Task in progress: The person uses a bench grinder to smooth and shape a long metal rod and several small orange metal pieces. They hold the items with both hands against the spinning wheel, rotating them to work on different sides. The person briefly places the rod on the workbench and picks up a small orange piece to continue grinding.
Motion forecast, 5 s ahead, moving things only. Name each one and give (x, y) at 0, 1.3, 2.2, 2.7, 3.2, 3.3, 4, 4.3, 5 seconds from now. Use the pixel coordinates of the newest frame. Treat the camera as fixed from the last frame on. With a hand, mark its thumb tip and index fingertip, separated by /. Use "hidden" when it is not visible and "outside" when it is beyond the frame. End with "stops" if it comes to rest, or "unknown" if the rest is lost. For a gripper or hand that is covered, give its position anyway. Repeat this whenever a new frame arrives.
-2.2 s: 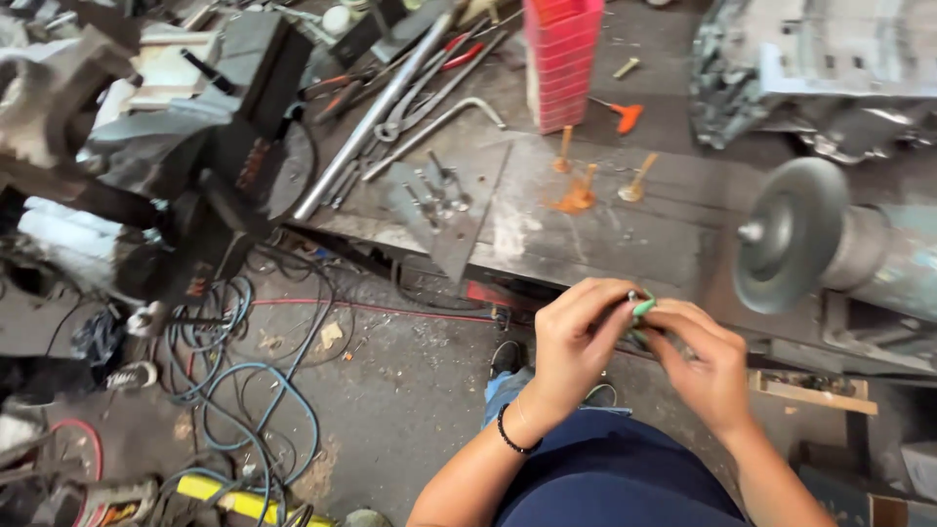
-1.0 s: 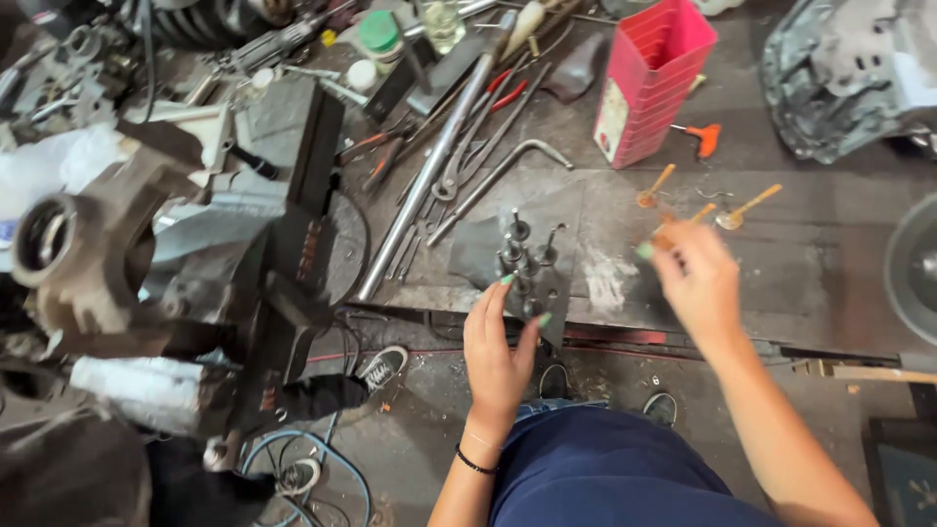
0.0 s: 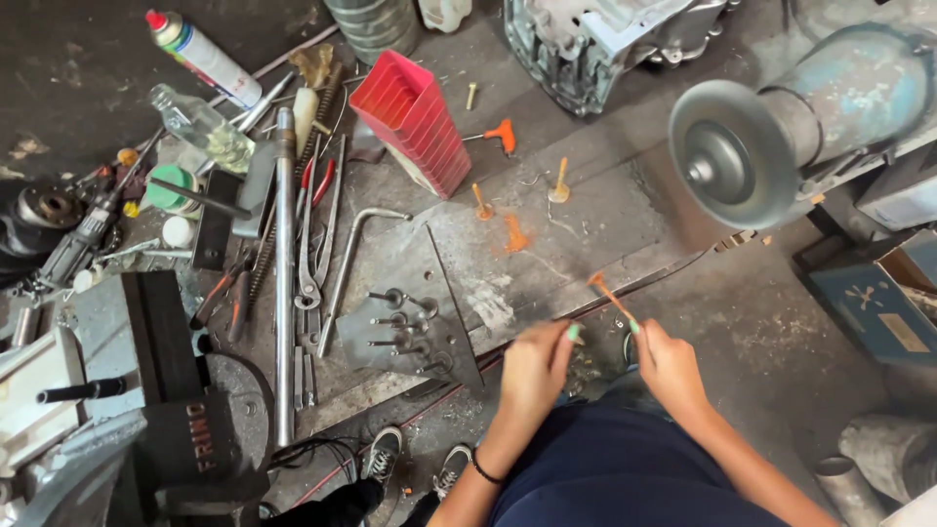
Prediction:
rusty orange engine valve: (615, 300) (812, 246) (794, 219) (776, 227) (764, 232) (767, 232) (779, 229) (771, 227) (740, 242)
left hand: (572, 333)/(573, 327) (785, 268)/(776, 261) (747, 244)/(735, 261) (725, 250)/(721, 263) (720, 251)/(718, 262) (721, 250)/(720, 263) (727, 252)/(729, 270) (725, 252)/(731, 270) (701, 266)/(709, 288)
right hand: (636, 334)/(650, 347) (833, 253)/(829, 216) (845, 193)/(823, 192) (821, 202)/(805, 199) (796, 234)/(792, 203) (794, 232)/(793, 202) (817, 222)/(819, 200) (807, 220)/(813, 224) (774, 240)/(776, 234)

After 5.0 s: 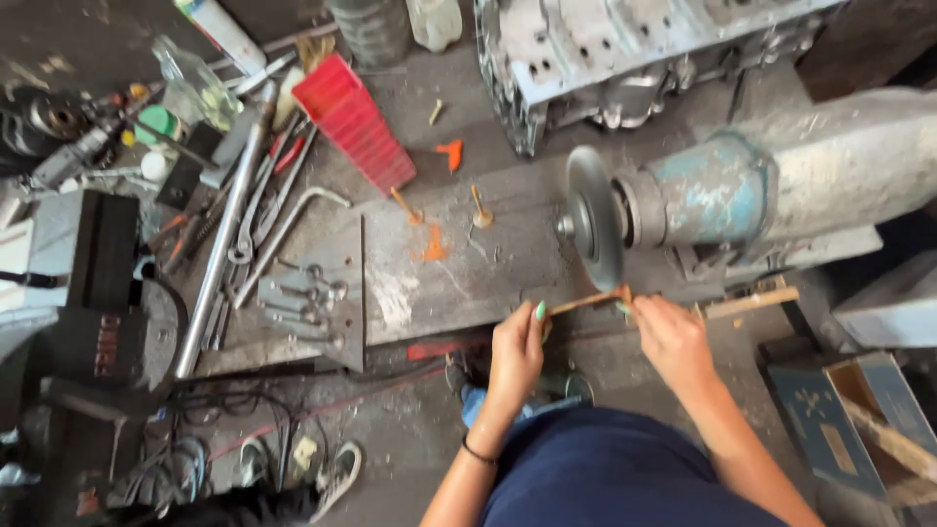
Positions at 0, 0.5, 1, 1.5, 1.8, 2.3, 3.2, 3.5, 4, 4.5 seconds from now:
rusty orange engine valve: (589, 300) (659, 333) (637, 330) (613, 301) (624, 292) (612, 290) (589, 289) stops
left hand: (540, 311)/(545, 333) (609, 348)/(615, 345) (589, 348)/(598, 337) (577, 315)/(578, 306) (586, 303)/(586, 297) (571, 298)/(575, 291) (550, 289)/(553, 285) (551, 289)/(556, 289) (549, 278)/(551, 293) (545, 279)/(545, 293)
right hand: (634, 309)/(633, 303) (624, 350)/(606, 349) (659, 361)/(665, 335) (650, 312)/(655, 282) (654, 302)/(656, 289) (651, 302)/(650, 307) (627, 302)/(622, 307) stops

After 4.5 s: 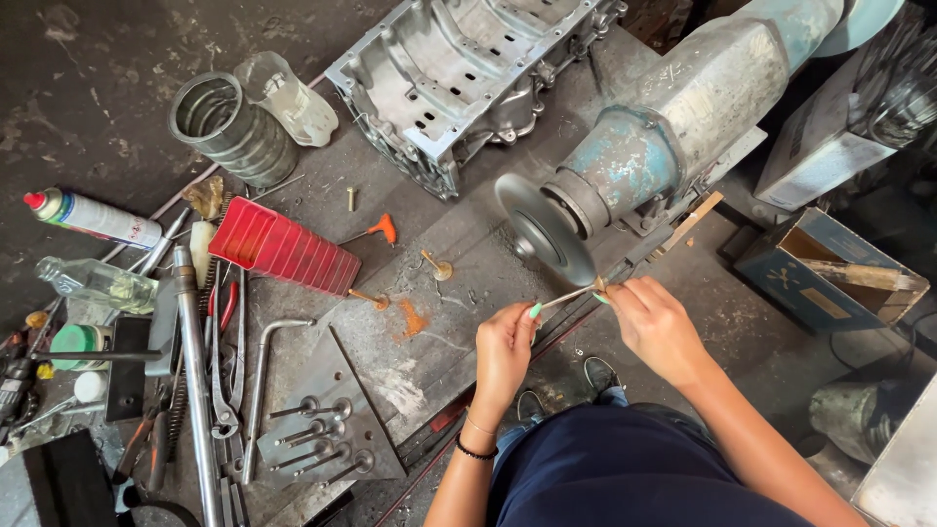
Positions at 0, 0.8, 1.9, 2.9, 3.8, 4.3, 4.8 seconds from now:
rusty orange engine valve: (572, 294) (596, 320) (574, 297) (574, 300) (578, 317) (598, 290) (577, 292)
left hand: (532, 307)/(539, 319) (558, 336)/(561, 331) (542, 316)/(542, 307) (540, 319)/(544, 316) (544, 341)/(546, 332) (568, 322)/(573, 308) (542, 324)/(546, 307)
right hand: (609, 293)/(609, 300) (630, 324)/(629, 322) (608, 295)/(611, 304) (612, 303)/(618, 309) (615, 323)/(614, 320) (636, 287)/(640, 283) (615, 294)/(622, 303)

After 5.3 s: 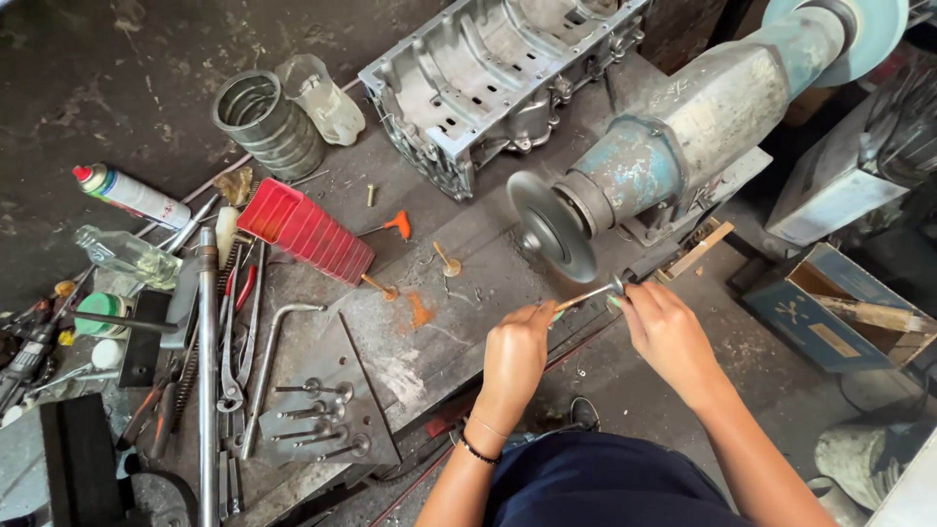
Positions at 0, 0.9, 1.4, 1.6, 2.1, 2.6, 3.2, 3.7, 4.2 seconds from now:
rusty orange engine valve: (587, 296) (581, 301) (575, 302) (581, 315) (594, 313) (594, 306) (611, 313) (598, 308) (595, 305)
left hand: (550, 323)/(555, 306) (545, 327)/(547, 313) (541, 325)/(545, 314) (551, 342)/(555, 331) (590, 352)/(600, 376) (601, 326)/(620, 350) (610, 338)/(622, 346) (610, 350)/(622, 360) (605, 347)/(616, 363)
right hand: (621, 304)/(626, 300) (625, 303)/(618, 303) (612, 303)/(612, 305) (619, 317)/(615, 313) (584, 321)/(567, 332) (589, 311)/(579, 322) (593, 320)/(585, 339) (595, 312)/(582, 337) (590, 310)/(585, 333)

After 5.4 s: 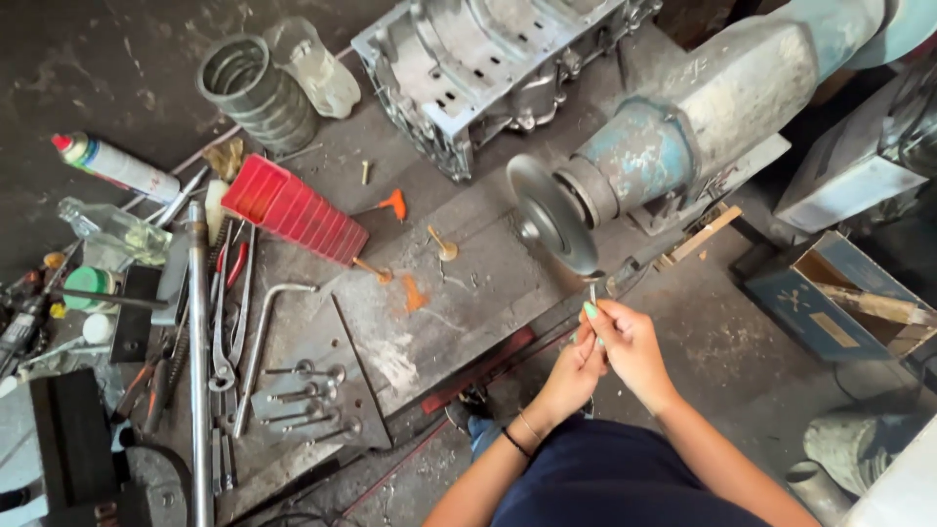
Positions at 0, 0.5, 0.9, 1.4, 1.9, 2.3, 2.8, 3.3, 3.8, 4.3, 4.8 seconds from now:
rusty orange engine valve: (593, 297) (618, 302) (604, 297) (623, 289) (604, 300) (616, 285) (605, 293) (591, 284) (599, 296) (576, 288) (581, 288)
left hand: (604, 338)/(618, 357) (624, 329)/(633, 333) (612, 350)/(619, 346) (623, 335)/(625, 332) (610, 349)/(618, 329) (625, 337)/(632, 330) (583, 324)/(592, 351) (567, 310)/(574, 345) (568, 322)/(569, 361) (544, 304)/(549, 342) (549, 305)/(540, 339)
right hand: (584, 313)/(575, 321) (615, 308)/(606, 314) (597, 312)/(592, 319) (619, 297)/(608, 303) (597, 317)/(593, 312) (612, 299)/(604, 299) (589, 313)/(577, 306) (567, 297)/(564, 287) (570, 310)/(567, 302) (549, 292)/(545, 295) (546, 295)/(549, 299)

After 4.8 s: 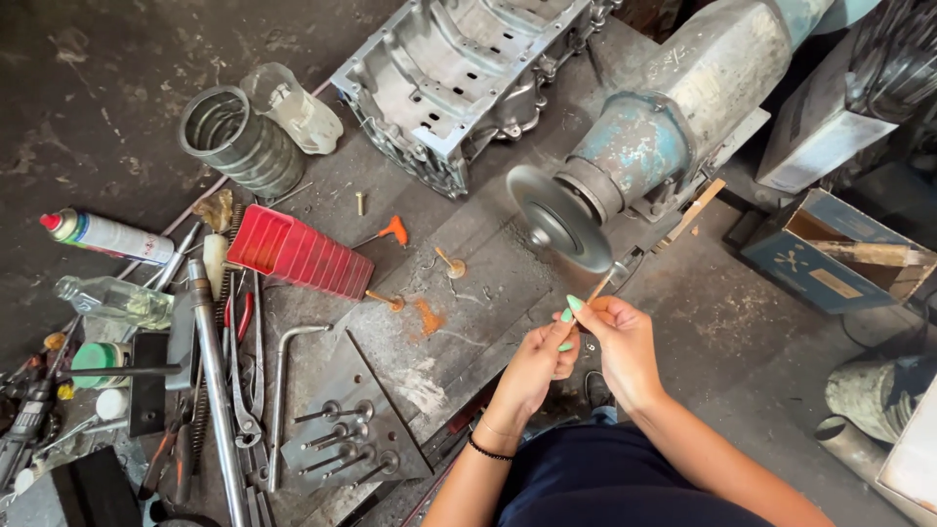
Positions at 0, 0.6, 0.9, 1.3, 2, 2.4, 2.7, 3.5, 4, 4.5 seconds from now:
rusty orange engine valve: (599, 288) (608, 315) (623, 305) (618, 279) (633, 265) (634, 253) (627, 260) (608, 282) (649, 267) (628, 279)
left hand: (569, 310)/(567, 346) (579, 344)/(572, 357) (584, 320)/(576, 344) (582, 304)/(589, 305) (602, 300)/(606, 299) (603, 292)/(607, 297) (593, 299)/(598, 315) (574, 305)/(582, 324) (610, 307)/(615, 318) (588, 310)/(593, 301)
right hand: (566, 301)/(569, 305) (609, 331)/(597, 315) (656, 310)/(651, 279) (651, 264)/(640, 251) (656, 255)/(660, 255) (661, 234)/(663, 245) (654, 238)/(660, 251) (641, 265)/(643, 276) (689, 246)/(685, 264) (653, 268)/(651, 243)

